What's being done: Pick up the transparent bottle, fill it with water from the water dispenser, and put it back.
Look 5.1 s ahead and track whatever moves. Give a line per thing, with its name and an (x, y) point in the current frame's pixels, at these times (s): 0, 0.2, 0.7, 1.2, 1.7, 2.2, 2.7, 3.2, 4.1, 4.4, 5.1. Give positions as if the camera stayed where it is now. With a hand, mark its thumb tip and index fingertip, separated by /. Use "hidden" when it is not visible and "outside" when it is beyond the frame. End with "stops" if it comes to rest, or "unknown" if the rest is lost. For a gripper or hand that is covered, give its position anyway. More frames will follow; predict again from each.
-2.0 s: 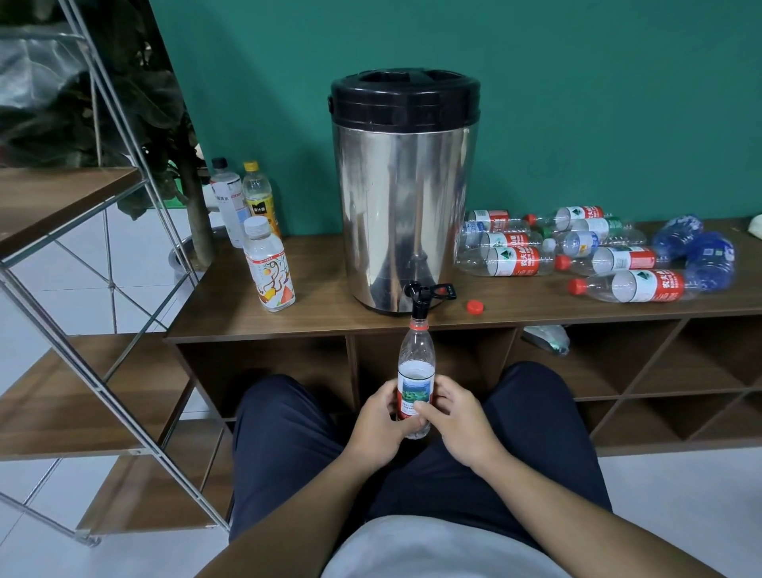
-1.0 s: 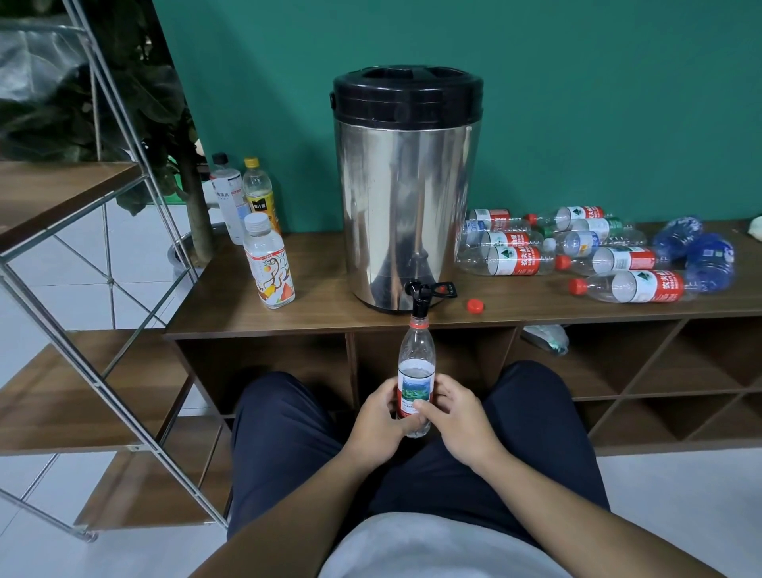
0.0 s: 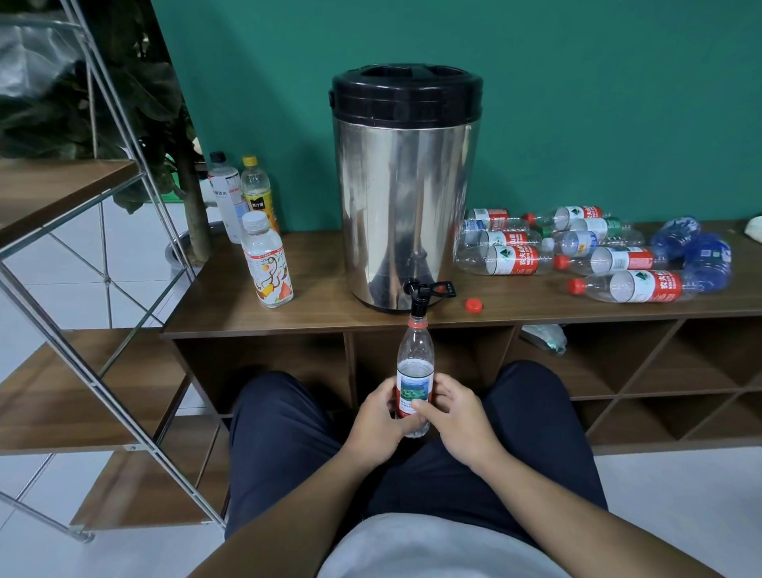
right hand: (413, 405)/(416, 377) (413, 405)/(416, 378) (411, 405)/(416, 379) (411, 405)/(416, 378) (411, 407)/(416, 380) (448, 327)/(445, 328) (431, 281)/(423, 287) (432, 280)/(423, 287) (430, 280)/(423, 286) (430, 278)/(423, 287) (428, 273)/(424, 281)

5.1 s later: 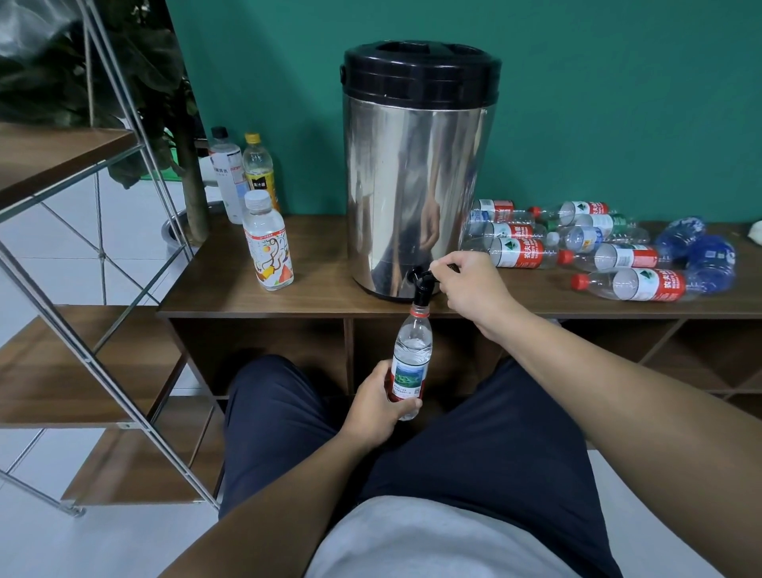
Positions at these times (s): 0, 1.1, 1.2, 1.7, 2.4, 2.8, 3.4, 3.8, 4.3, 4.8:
clear bottle with red, white and green label: (411, 365) (412, 364) (411, 364) (403, 365) (403, 369) (413, 367) (400, 342) (369, 323) (335, 284) (313, 247)
red bottle cap: (477, 296) (477, 296) (477, 296) (477, 296) (466, 305) (432, 316) (415, 283) (378, 263) (334, 212) (314, 187)
left hand: (419, 404)/(407, 371) (420, 403)/(407, 371) (420, 403)/(407, 371) (413, 404)/(400, 374) (409, 408)/(397, 380) (416, 407)/(406, 371) (405, 387)/(398, 340) (378, 368)/(370, 321) (354, 327)/(335, 287) (335, 288)/(314, 256)
right hand: (434, 262)/(428, 270) (426, 256)/(425, 272) (412, 253)/(424, 272) (471, 299)/(476, 275) (460, 312)/(466, 307) (432, 324)/(428, 315) (411, 290)/(423, 287) (377, 267)/(356, 252) (310, 216)/(348, 224) (298, 257)/(318, 230)

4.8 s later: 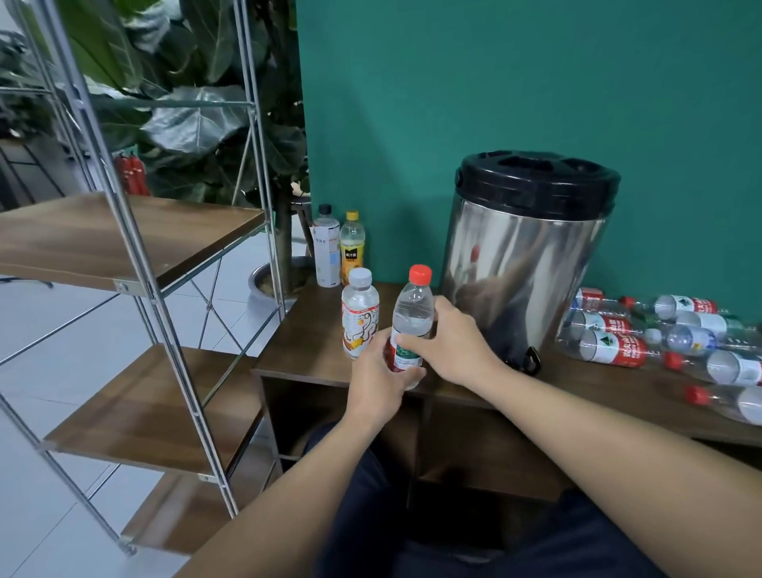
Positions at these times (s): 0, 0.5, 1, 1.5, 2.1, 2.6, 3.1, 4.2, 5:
clear bottle with red, white and green label: (412, 330) (395, 319) (387, 297) (397, 266) (404, 251) stops
red bottle cap: (420, 274) (399, 268) (389, 250) (399, 225) (406, 212) stops
white-capped bottle with cartoon label: (360, 315) (360, 310) (358, 298) (371, 267) (378, 254) stops
clear bottle with red and white label: (610, 348) (610, 348) (610, 348) (610, 348) (610, 348) (610, 348) (610, 348) (604, 342) (629, 428)
red bottle cap: hidden hidden hidden hidden hidden hidden hidden (552, 328) (654, 355)
left hand: (424, 370)/(407, 335) (373, 346)/(358, 343) (364, 316)/(349, 302) (376, 286)/(365, 275) (371, 281)/(369, 269) (368, 282)/(377, 287) (519, 295)/(539, 307) (597, 349)/(576, 349) (648, 421)/(626, 376)
right hand: (397, 339)/(416, 313) (382, 330)/(403, 307) (374, 320)/(393, 303) (386, 287)/(401, 280) (390, 281)/(416, 266) (392, 286)/(381, 287) (544, 301)/(534, 304) (616, 357)/(617, 318) (636, 370)/(637, 369)

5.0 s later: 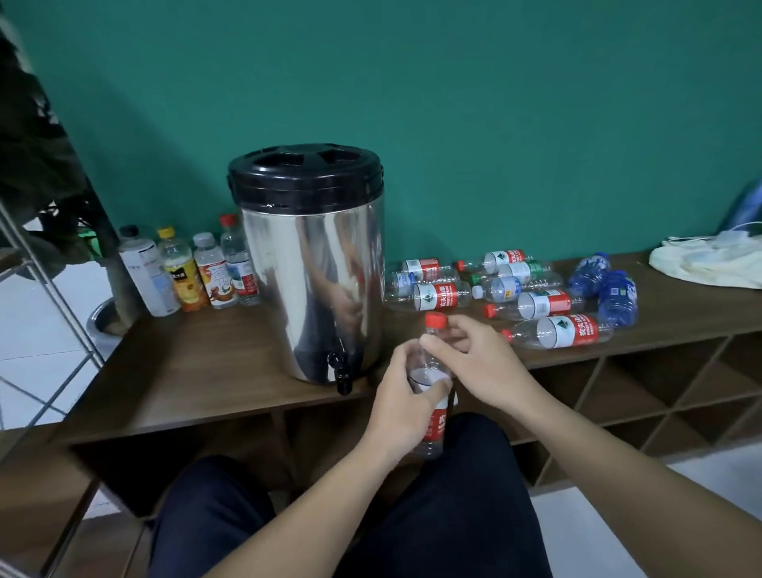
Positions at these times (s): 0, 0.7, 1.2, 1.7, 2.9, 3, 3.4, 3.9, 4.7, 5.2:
clear bottle with red and white label: (430, 391) (400, 413) (394, 438) (379, 440) (344, 448) (345, 448) (349, 447) (348, 452) stops
red bottle cap: (436, 321) (423, 354) (414, 378) (416, 361) hidden hidden hidden (416, 368) stops
black dispenser tap lever: (338, 354) (338, 354) (338, 354) (338, 354) (344, 351) (349, 351) (367, 359) stops
left hand: (447, 379)/(428, 342) (419, 435)/(401, 396) (413, 455)/(404, 419) (389, 473)/(377, 421) (361, 473)/(343, 436) (362, 477)/(344, 438) (362, 492)/(342, 453) (367, 492)/(349, 454) (365, 498)/(351, 453) (363, 500)/(350, 454)
right hand: (423, 338)/(432, 335) (399, 343)/(445, 370) (418, 378)/(417, 378) (414, 367)/(415, 362) (343, 338)/(341, 352) (348, 337)/(342, 350) (377, 356)/(362, 372) (347, 466)/(349, 439) (351, 486)/(351, 453) (351, 485)/(352, 452)

